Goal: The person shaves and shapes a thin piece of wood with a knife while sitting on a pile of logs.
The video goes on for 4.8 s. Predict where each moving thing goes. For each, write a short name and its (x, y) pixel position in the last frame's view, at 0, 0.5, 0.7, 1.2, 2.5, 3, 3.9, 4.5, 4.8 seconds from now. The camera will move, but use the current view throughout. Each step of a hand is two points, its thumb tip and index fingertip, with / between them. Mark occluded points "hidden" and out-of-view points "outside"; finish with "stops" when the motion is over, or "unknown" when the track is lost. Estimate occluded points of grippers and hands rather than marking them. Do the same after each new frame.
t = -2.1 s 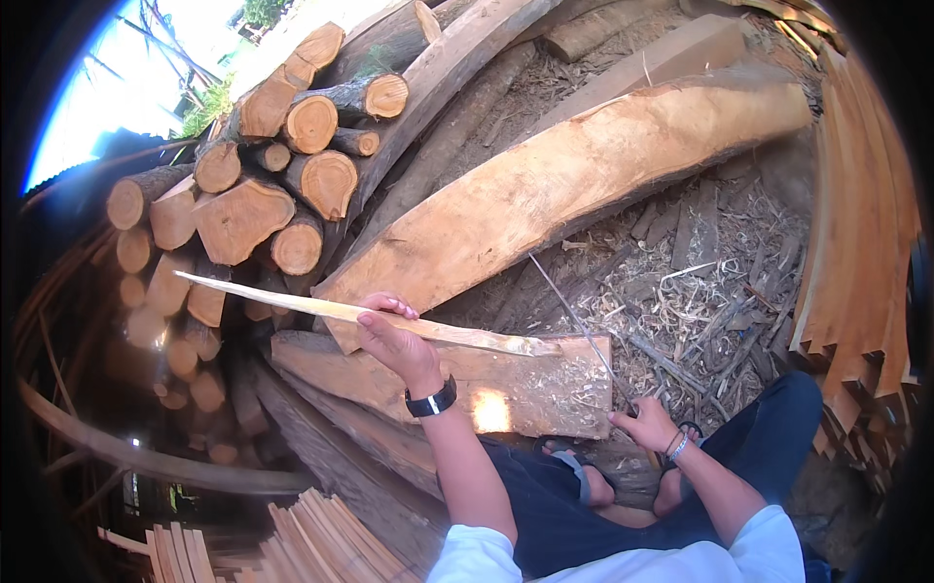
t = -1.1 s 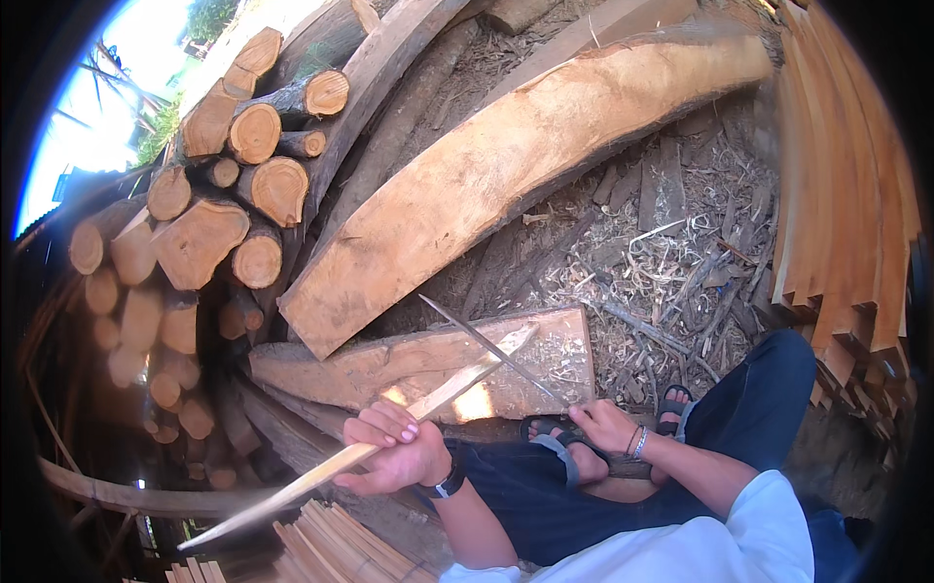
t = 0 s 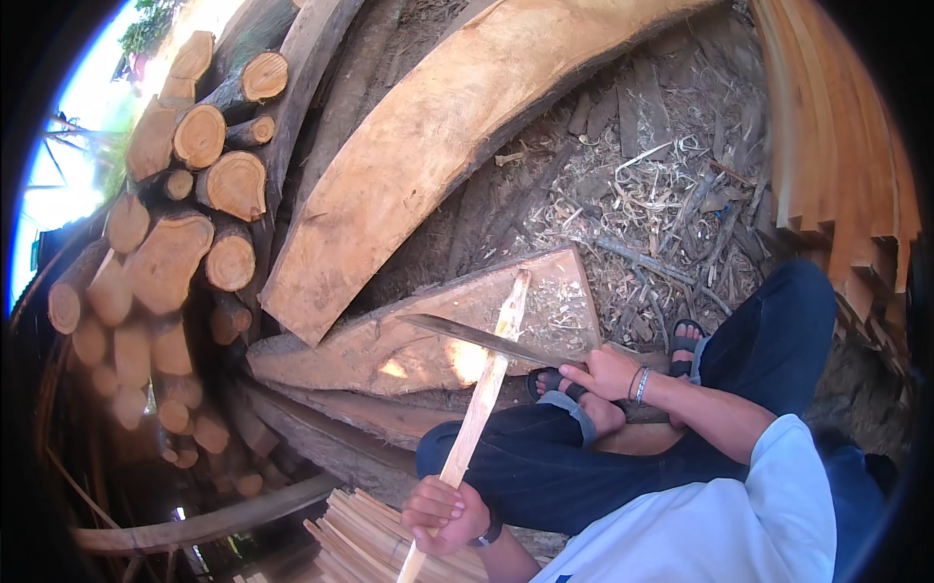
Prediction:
long knife with wooden handle: (499, 344) (489, 352) (497, 350) (478, 375) (494, 359) (509, 344) (494, 356) (489, 365) (505, 352)
right hand: (563, 372)/(587, 384) (556, 378)/(579, 388) (560, 376)/(583, 388) (554, 390)/(581, 391) (562, 379)/(589, 388) (567, 370)/(594, 384) (565, 375)/(598, 387) (566, 385)/(593, 386) (568, 374)/(595, 384)

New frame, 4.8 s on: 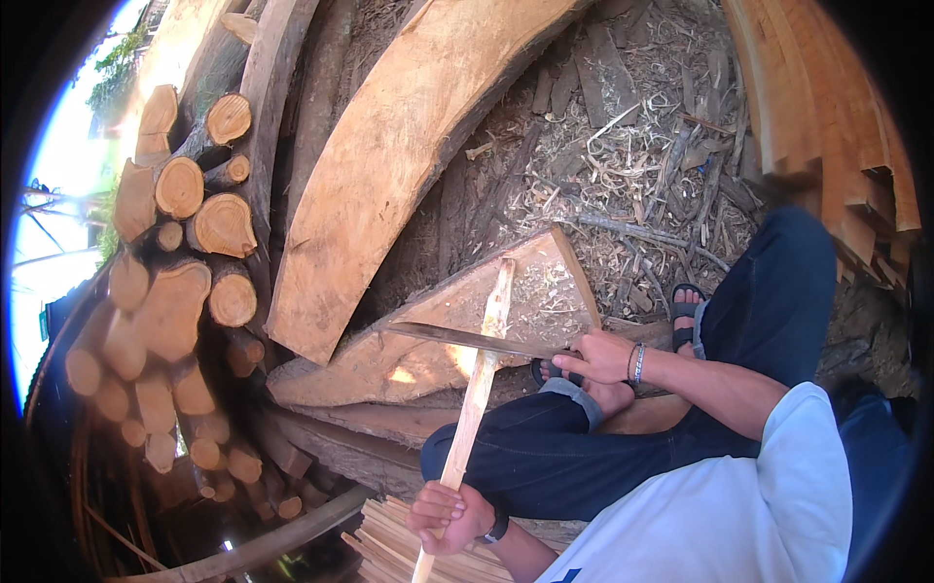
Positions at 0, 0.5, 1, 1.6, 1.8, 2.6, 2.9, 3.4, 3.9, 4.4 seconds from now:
thin pointed pale wooden stick: (464, 437) (461, 435) (448, 427) (445, 428) (448, 429) (454, 428) (455, 429) (457, 428) (454, 432) (437, 423)
long knife with wooden handle: (490, 344) (514, 321) (495, 332) (483, 319) (494, 320) (476, 346) (474, 344) (501, 322) (509, 280) (475, 354)
left hand: (417, 530)/(440, 525) (409, 526)/(436, 521) (383, 513)/(414, 513) (378, 512)/(410, 512) (382, 514)/(413, 514) (391, 516)/(420, 514) (391, 518)/(421, 516) (394, 515)/(423, 514) (390, 524)/(423, 522) (356, 509)/(397, 509)
right hand: (554, 359)/(588, 364) (563, 341)/(599, 350) (562, 349)/(591, 355) (555, 344)/(574, 365) (556, 345)/(574, 364) (554, 359)/(580, 365) (553, 356)/(575, 368) (559, 344)/(585, 356) (563, 320)/(590, 338) (549, 368)/(580, 368)

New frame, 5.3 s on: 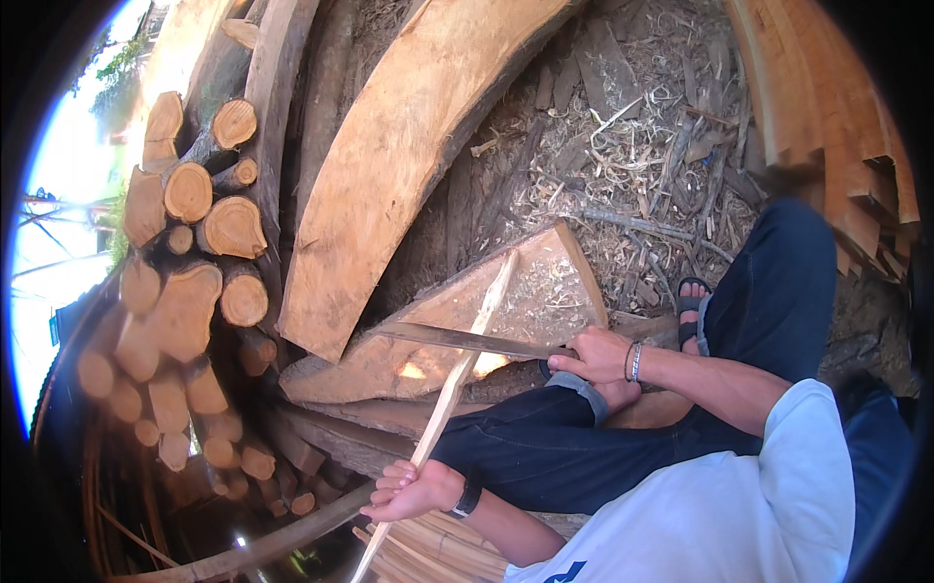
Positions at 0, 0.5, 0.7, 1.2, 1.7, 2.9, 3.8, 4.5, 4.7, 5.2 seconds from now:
thin pointed pale wooden stick: (438, 420) (442, 416) (439, 418) (420, 412) (423, 410) (436, 418) (434, 422) (444, 419) (443, 419) (451, 421)
long knife with wooden handle: (482, 344) (498, 328) (496, 328) (492, 314) (486, 311) (474, 333) (498, 319) (508, 293) (480, 306) (501, 317)
left hand: (360, 512)/(400, 504) (361, 508)/(404, 500) (358, 511)/(400, 499) (343, 507)/(394, 479) (356, 479)/(397, 480) (384, 488)/(410, 493) (385, 490)/(411, 497) (401, 493)/(419, 498) (402, 492)/(420, 494) (431, 507)/(431, 502)
right hand: (552, 362)/(582, 362) (559, 350)/(585, 361) (558, 348)/(579, 361) (556, 333)/(590, 343) (557, 338)/(584, 345) (553, 344)/(585, 347) (561, 333)/(595, 338) (566, 317)/(603, 330) (555, 325)/(589, 334) (562, 336)/(594, 344)

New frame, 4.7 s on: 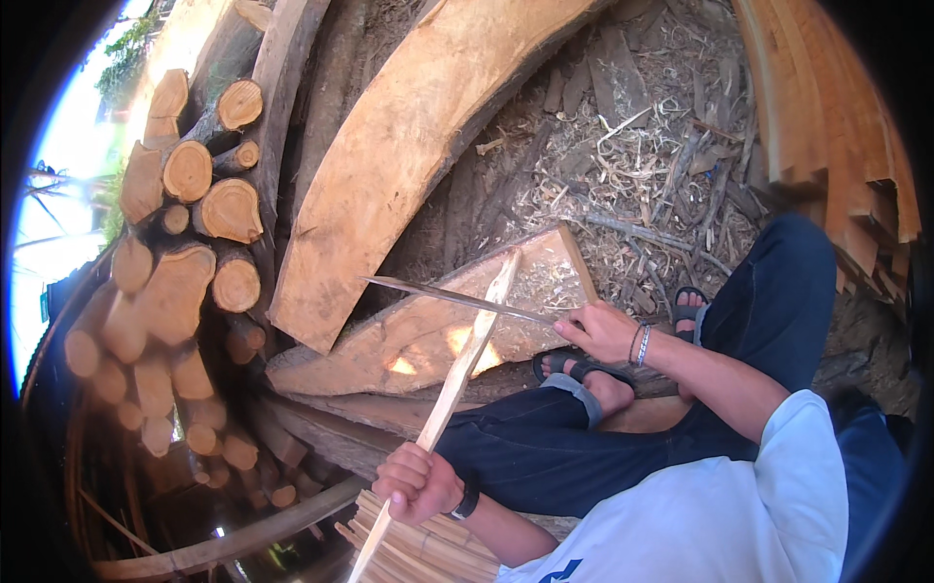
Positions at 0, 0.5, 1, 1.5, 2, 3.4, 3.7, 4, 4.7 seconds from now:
thin pointed pale wooden stick: (439, 417) (448, 419) (452, 415) (463, 415) stops
long knife with wooden handle: (479, 303) (499, 316) (479, 331) (494, 314) (465, 337) (464, 339) (470, 343) (477, 337) (502, 321)
left hand: (395, 491)/(413, 494) (425, 507)/(424, 503) (431, 507)/(426, 503) (450, 515)/(443, 508) stops
right hand: (555, 326)/(587, 337) (561, 337)/(591, 348) (556, 344)/(590, 352) (555, 336)/(586, 346) (548, 350)/(579, 357) (547, 351)/(579, 362) (549, 354)/(581, 364) (548, 355)/(582, 364) (559, 341)/(597, 352)

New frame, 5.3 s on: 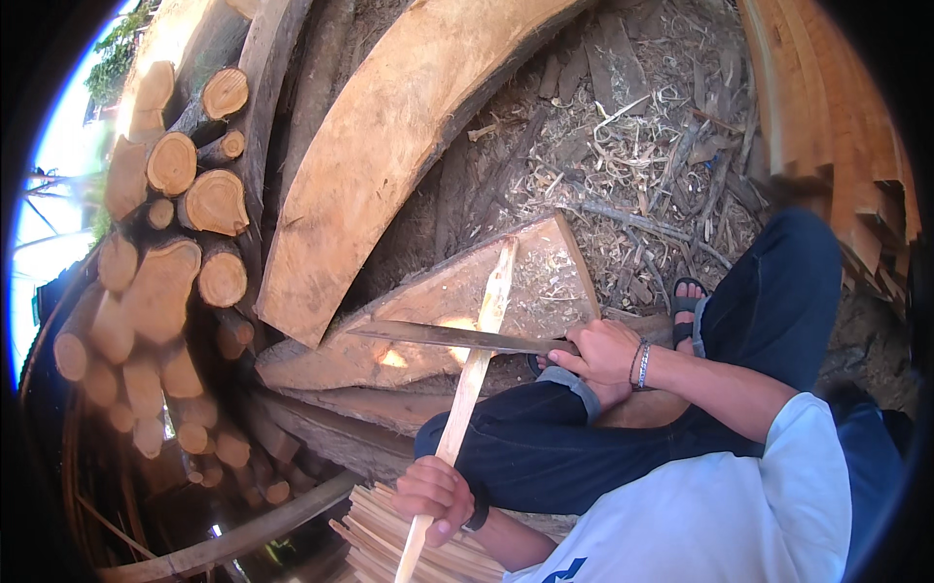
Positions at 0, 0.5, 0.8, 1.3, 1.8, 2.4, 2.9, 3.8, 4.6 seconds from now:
long knife with wooden handle: (470, 338) (482, 330) (499, 288) (477, 318) (467, 325) (473, 325) (492, 319) (467, 339) (494, 319)
right hand: (553, 351)/(588, 354) (551, 349)/(586, 353) (562, 323)/(589, 338) (556, 340)/(580, 350) (550, 351)/(580, 361) (553, 347)/(583, 357) stops

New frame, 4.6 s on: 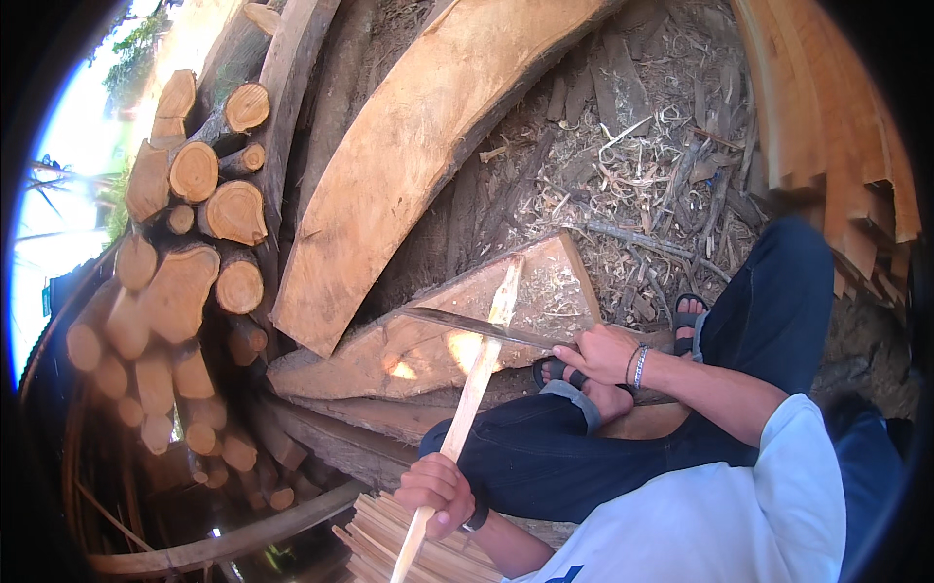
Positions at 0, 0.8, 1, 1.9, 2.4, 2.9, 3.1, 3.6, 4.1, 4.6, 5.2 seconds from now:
thin pointed pale wooden stick: (463, 420) (461, 419) (460, 417) (382, 424) (300, 334) (292, 356) (303, 344) (323, 328) (346, 319) (370, 310) (380, 305)
long knife with wooden handle: (499, 331) (478, 346) (507, 307) (511, 251) (569, 258) (557, 270) (560, 265) (532, 304) stops
left hand: (450, 510)/(443, 504) (445, 508)/(440, 504) (442, 508)/(437, 504) (354, 454)/(368, 458) (301, 310)/(325, 325) (265, 355)/(294, 360) (267, 356)/(296, 358) (274, 347)/(306, 350) unknown
right hand: (557, 354)/(588, 358) (555, 356)/(590, 367) (561, 338)/(593, 359) (565, 310)/(602, 314) (617, 305)/(632, 298) (588, 336)/(601, 313) (601, 324)/(610, 303) (528, 256)/(531, 233) (497, 243)/(516, 231) (508, 244)/(520, 244) (506, 242)/(524, 235)

